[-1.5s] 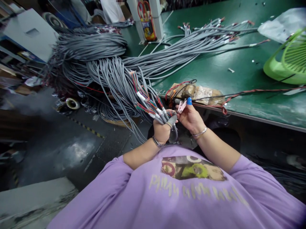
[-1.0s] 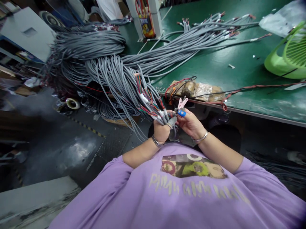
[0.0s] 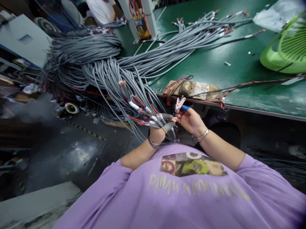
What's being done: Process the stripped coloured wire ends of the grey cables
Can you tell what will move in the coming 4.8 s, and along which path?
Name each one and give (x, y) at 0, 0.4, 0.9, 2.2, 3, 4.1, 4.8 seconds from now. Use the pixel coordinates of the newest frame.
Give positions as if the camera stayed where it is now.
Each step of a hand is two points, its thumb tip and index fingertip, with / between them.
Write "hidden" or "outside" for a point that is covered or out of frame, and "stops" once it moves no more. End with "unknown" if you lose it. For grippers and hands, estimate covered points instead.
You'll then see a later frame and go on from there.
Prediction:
bunch of grey cables with stripped coloured ends: (157, 120) (159, 114) (160, 114) (162, 123) (161, 119) (159, 120) (154, 116)
left hand: (175, 123)/(170, 117) (179, 116)/(173, 112) (180, 117)/(174, 112) (177, 132)/(177, 124) (175, 123)/(173, 123) (175, 126)/(170, 129) (170, 119)/(167, 121)
right hand: (182, 103)/(178, 108) (185, 91)/(178, 103) (189, 92)/(179, 104) (166, 120)/(171, 118) (173, 124)/(177, 121) (168, 122)/(171, 121) (171, 120)/(173, 119)

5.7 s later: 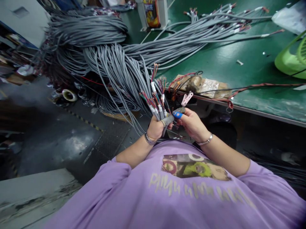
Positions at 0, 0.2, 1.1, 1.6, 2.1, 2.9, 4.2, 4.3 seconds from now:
bunch of grey cables with stripped coloured ends: (160, 111) (160, 112) (161, 108) (167, 102) (172, 99) (169, 105) stops
left hand: (176, 116)/(170, 122) (175, 116)/(171, 122) (176, 114)/(171, 117) (177, 113)/(174, 114) (181, 112)/(179, 111) (182, 116)/(176, 118) (182, 112)/(177, 117) (182, 111)/(177, 115)
right hand: (174, 114)/(176, 115) (177, 114)/(179, 115) (183, 114)/(182, 115) (193, 87)/(182, 98) (191, 88)/(184, 97) (194, 89)/(182, 99) (190, 92)/(184, 99) (193, 91)/(185, 99)

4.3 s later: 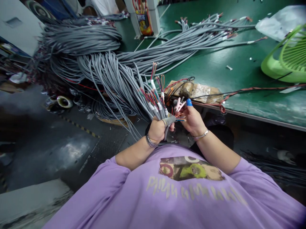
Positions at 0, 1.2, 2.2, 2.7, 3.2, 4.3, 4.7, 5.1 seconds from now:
bunch of grey cables with stripped coloured ends: (160, 111) (159, 112) (157, 114) (160, 114) (160, 115) (155, 117) (157, 117) (159, 117)

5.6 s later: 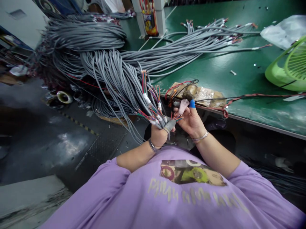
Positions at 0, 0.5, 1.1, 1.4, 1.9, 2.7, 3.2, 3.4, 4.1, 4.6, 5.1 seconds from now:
bunch of grey cables with stripped coloured ends: (158, 120) (161, 120) (160, 116) (159, 120) (162, 117) (163, 122) (170, 121) (162, 119) (159, 118) stops
left hand: (175, 120)/(173, 123) (176, 121)/(173, 127) (177, 119)/(173, 123) (176, 122)/(174, 128) (179, 118)/(176, 125) (179, 123)/(177, 130) (183, 129)/(178, 132) (178, 122)/(176, 128) (174, 121)/(173, 125) (176, 122)/(174, 126) (173, 120)/(172, 123)
right hand: (193, 99)/(179, 106) (176, 120)/(175, 119) (176, 119)/(179, 122) (192, 109)/(179, 116) (192, 98)/(180, 107) (186, 116)/(180, 121) (177, 122)/(178, 124) (181, 121)/(178, 120) (175, 120)/(179, 122) (174, 119)/(174, 122) (174, 118)/(175, 120)

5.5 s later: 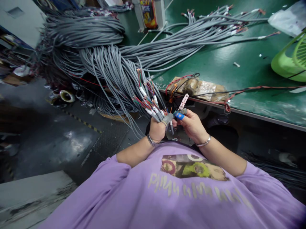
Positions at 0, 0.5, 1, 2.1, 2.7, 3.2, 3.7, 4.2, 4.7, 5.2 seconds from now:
bunch of grey cables with stripped coloured ends: (157, 113) (157, 114) (157, 113) (158, 114) (157, 113) (158, 112) (162, 108) stops
left hand: (173, 113)/(171, 117) (173, 113)/(171, 117) (173, 113)/(170, 117) (174, 115)/(171, 118) (174, 112)/(171, 116) (176, 113)/(172, 116) (180, 111)/(176, 115) (181, 113)/(176, 118) (179, 113)/(175, 116) (178, 109)/(175, 115)
right hand: (176, 115)/(179, 116) (176, 114)/(178, 115) (176, 116)/(178, 116) (174, 115)/(178, 116) (176, 115)/(180, 118) (190, 98)/(181, 107) (193, 90)/(182, 102) (196, 91)/(182, 103) (188, 95)/(181, 101) (193, 92)/(181, 103)

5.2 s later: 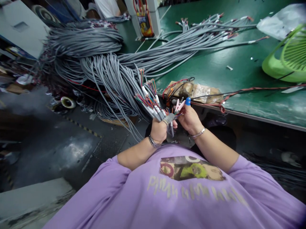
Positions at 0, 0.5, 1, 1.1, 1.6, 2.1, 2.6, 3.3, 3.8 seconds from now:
right hand: (188, 96)/(178, 106) (188, 94)/(178, 102) (185, 96)/(179, 105) (185, 97)/(179, 105) (186, 94)/(178, 101) (189, 94)/(177, 105) (183, 101)/(182, 108) (190, 95)/(176, 105) (176, 117)/(178, 119)

